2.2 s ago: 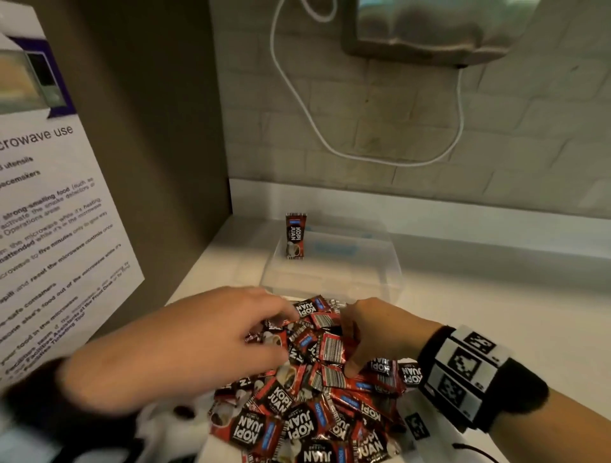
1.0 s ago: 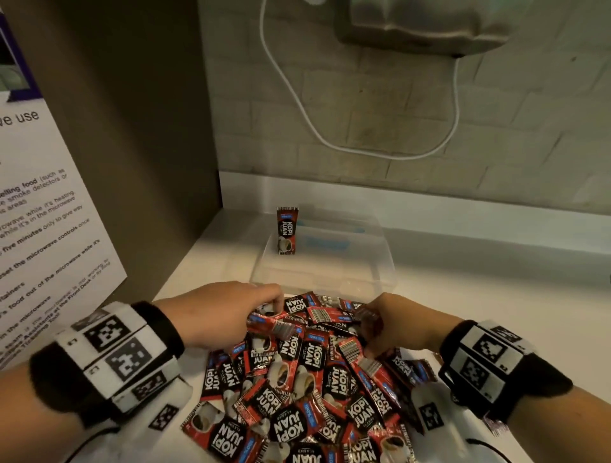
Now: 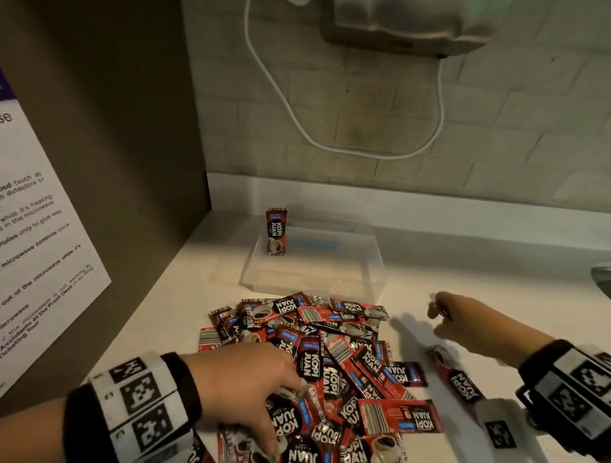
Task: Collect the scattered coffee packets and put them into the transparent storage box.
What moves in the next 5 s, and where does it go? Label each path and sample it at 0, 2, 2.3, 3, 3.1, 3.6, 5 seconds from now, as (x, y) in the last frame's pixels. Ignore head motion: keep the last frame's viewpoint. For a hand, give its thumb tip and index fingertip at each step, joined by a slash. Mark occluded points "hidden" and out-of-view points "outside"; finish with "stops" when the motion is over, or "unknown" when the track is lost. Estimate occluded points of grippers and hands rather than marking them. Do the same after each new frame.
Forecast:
pile of red and black coffee packets: (313, 377) (321, 383) (313, 386) (319, 396) (320, 396) (327, 351) (327, 351)
first bunch of coffee packets: (439, 307) (389, 356) (387, 349) (371, 362) (374, 358) (420, 304) (389, 224)
first small bunch of coffee packets: hidden hidden (293, 384) (327, 357) (327, 354) (292, 279) (333, 210)
left hand: (289, 443)/(312, 384) outside (274, 393)/(287, 391) (322, 405)/(323, 361) (327, 402)/(325, 357) (302, 294)/(310, 291) (340, 216)/(341, 212)
right hand: (432, 327)/(431, 318) (378, 389)/(385, 362) (381, 373)/(388, 362) (361, 401)/(366, 374) (367, 394)/(369, 375) (408, 314)/(407, 306) (377, 206)/(376, 209)

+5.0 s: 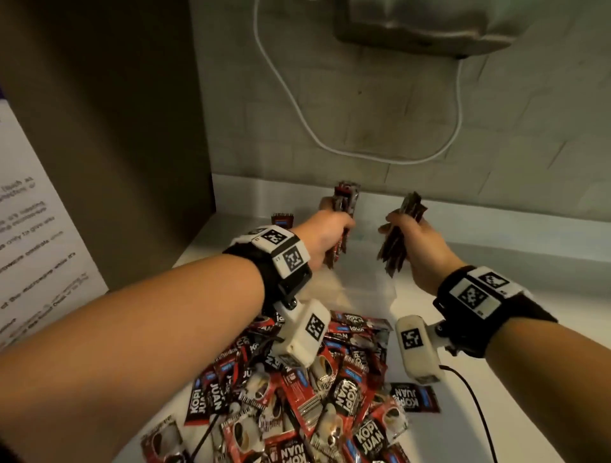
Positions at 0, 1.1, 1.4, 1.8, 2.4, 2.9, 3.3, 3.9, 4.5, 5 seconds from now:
pile of red and black coffee packets: (301, 391) (301, 391) (301, 391) (301, 391) (301, 391) (301, 391) (308, 397) (298, 370) (305, 368) (291, 366)
first bunch of coffee packets: (401, 234) (385, 251) (388, 253) (384, 254) (385, 258) (375, 268) stops
left hand: (349, 224)/(351, 220) (372, 279)/(368, 238) (372, 279)/(370, 239) (370, 282)/(366, 236) (373, 268)/(364, 242) (313, 337)/(351, 291) outside/(349, 433) (268, 443)/(295, 327) (271, 364)/(254, 359) outside/(207, 436)
right hand: (389, 215)/(387, 218) (372, 288)/(374, 241) (377, 289)/(379, 233) (383, 282)/(387, 227) (388, 268)/(407, 213) (398, 459)/(347, 383) outside (358, 433)/(304, 408) (346, 371)/(340, 330) (388, 462)/(372, 418)

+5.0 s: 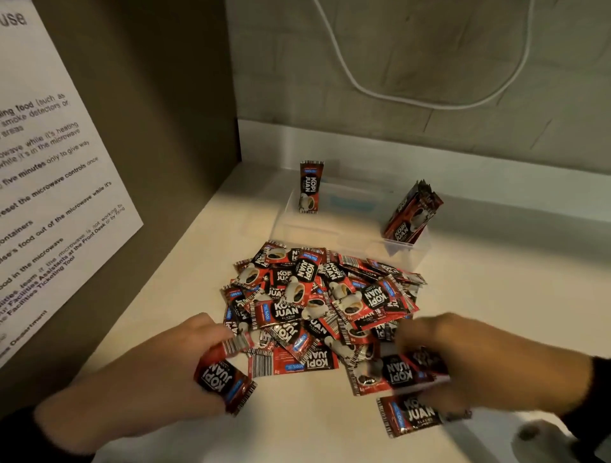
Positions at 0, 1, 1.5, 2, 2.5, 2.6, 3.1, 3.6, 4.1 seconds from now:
pile of red and black coffee packets: (320, 305) (324, 313) (328, 317) (323, 316) (323, 316) (323, 316) (337, 320) (342, 319) (342, 319)
second bunch of coffee packets: (406, 369) (372, 289) (398, 269) (373, 305) (395, 267) (385, 276) (408, 279) (442, 206) (444, 177)
second small bunch of coffee packets: (224, 375) (293, 288) (269, 285) (276, 228) (289, 236) (287, 234) (318, 290) (341, 190) (374, 173)
left hand: (227, 408)/(239, 361) (305, 327)/(292, 297) (267, 316)/(275, 297) (282, 257)/(282, 254) (282, 262)/(278, 255) (279, 250)/(278, 246) (287, 351)/(313, 315) (365, 219)/(357, 208) (381, 181)/(372, 169)
right hand: (412, 399)/(398, 360) (363, 318)/(348, 278) (387, 277)/(377, 275) (371, 334)/(364, 318) (379, 290)/(390, 272) (373, 303)/(388, 275) (416, 312)/(401, 270) (414, 221)/(409, 205) (422, 178)/(412, 176)

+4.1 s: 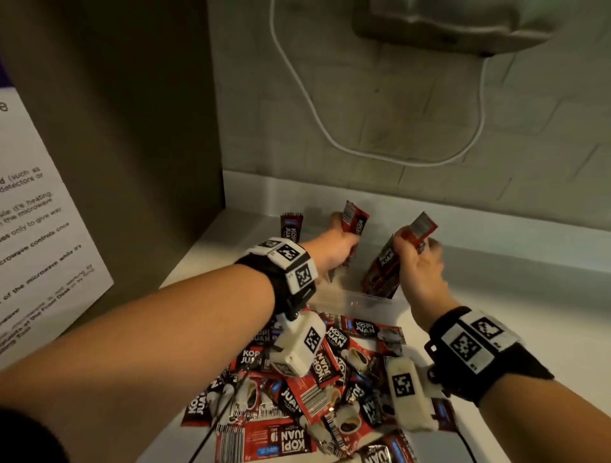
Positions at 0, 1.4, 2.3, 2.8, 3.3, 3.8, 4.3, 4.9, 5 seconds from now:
pile of red and black coffee packets: (315, 387) (315, 387) (315, 387) (307, 383) (306, 401) (308, 408) stops
first bunch of coffee packets: (382, 272) (398, 263) (394, 266) (388, 270) stops
third bunch of coffee packets: hidden hidden hidden hidden hidden (360, 346) (363, 319) (403, 314) (405, 317)
left hand: (357, 236)/(349, 223) (383, 292)/(379, 259) (378, 294)/(372, 246) (280, 338)/(282, 292) (265, 414)/(277, 350) (262, 325)/(283, 307) (269, 321)/(266, 313) (294, 363)/(293, 325) (294, 360)/(296, 323)
right hand: (394, 237)/(386, 231) (412, 226)/(401, 230) (419, 228)/(417, 230) (367, 395)/(345, 325) (357, 404)/(337, 348) (364, 352)/(351, 340) (353, 336)/(359, 319) (382, 312)/(376, 304) (397, 330)/(390, 323)

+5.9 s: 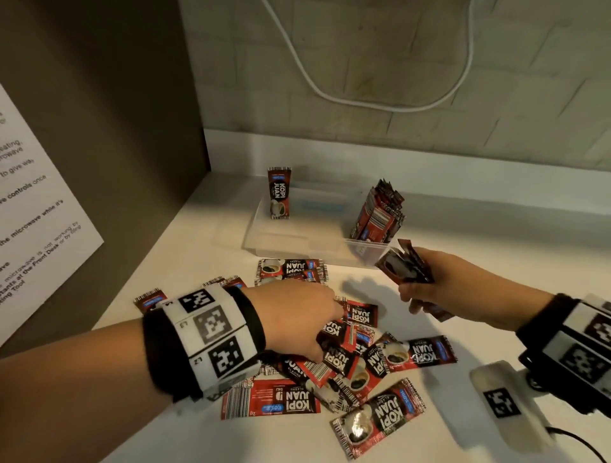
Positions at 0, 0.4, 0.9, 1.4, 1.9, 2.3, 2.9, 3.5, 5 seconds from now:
pile of red and black coffee packets: (320, 358) (314, 254) stops
first bunch of coffee packets: (377, 213) (377, 213) (377, 213) (377, 213) (377, 213) (377, 213) (377, 213) (377, 213) (380, 195)
third bunch of coffee packets: (409, 270) (409, 325) (409, 306) (375, 406) (393, 345) (392, 344) (413, 176) (359, 200) hidden
third small bunch of coffee packets: (334, 334) (334, 303) (320, 335) (322, 323) (314, 282) (341, 294) (337, 245) (324, 156) hidden
left hand: (331, 358)/(334, 322) (330, 320)/(325, 310) (304, 355)/(332, 322) (311, 348)/(339, 316) (308, 299)/(310, 290) (327, 317)/(343, 288) (335, 259)/(341, 257) (330, 174)/(322, 158) unknown
right hand: (396, 287)/(394, 279) (408, 381)/(392, 328) (394, 333)/(393, 322) (377, 436)/(350, 398) (404, 357)/(396, 353) (397, 377)/(373, 336) (381, 200)/(378, 184) (351, 197)/(363, 175) (362, 217)/(394, 153)

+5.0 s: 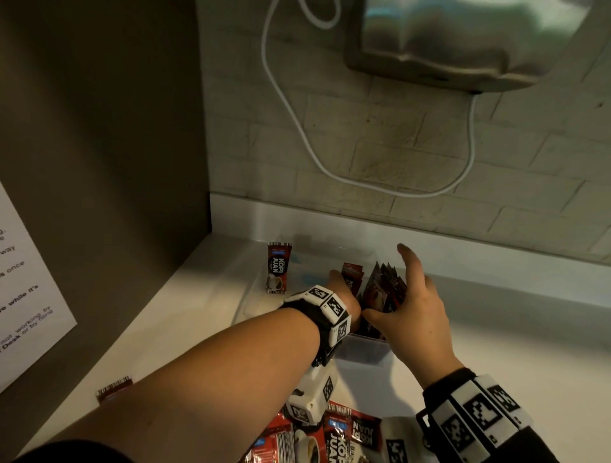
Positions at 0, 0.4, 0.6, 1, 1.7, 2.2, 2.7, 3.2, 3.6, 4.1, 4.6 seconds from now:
first bunch of coffee packets: (384, 291) (380, 296) (381, 294) (379, 291) (382, 294) (380, 302) (384, 303) (384, 303) (385, 304) (382, 309) (382, 309)
right hand: (364, 309)/(399, 245) (376, 309)/(388, 264) (374, 309)/(384, 267) (361, 317)/(366, 280) (374, 292)/(399, 252) (375, 273)/(387, 254) (385, 272)/(394, 255) (381, 269)/(390, 254) (387, 268)/(399, 250) (395, 285)/(401, 259) (319, 460)/(299, 374)

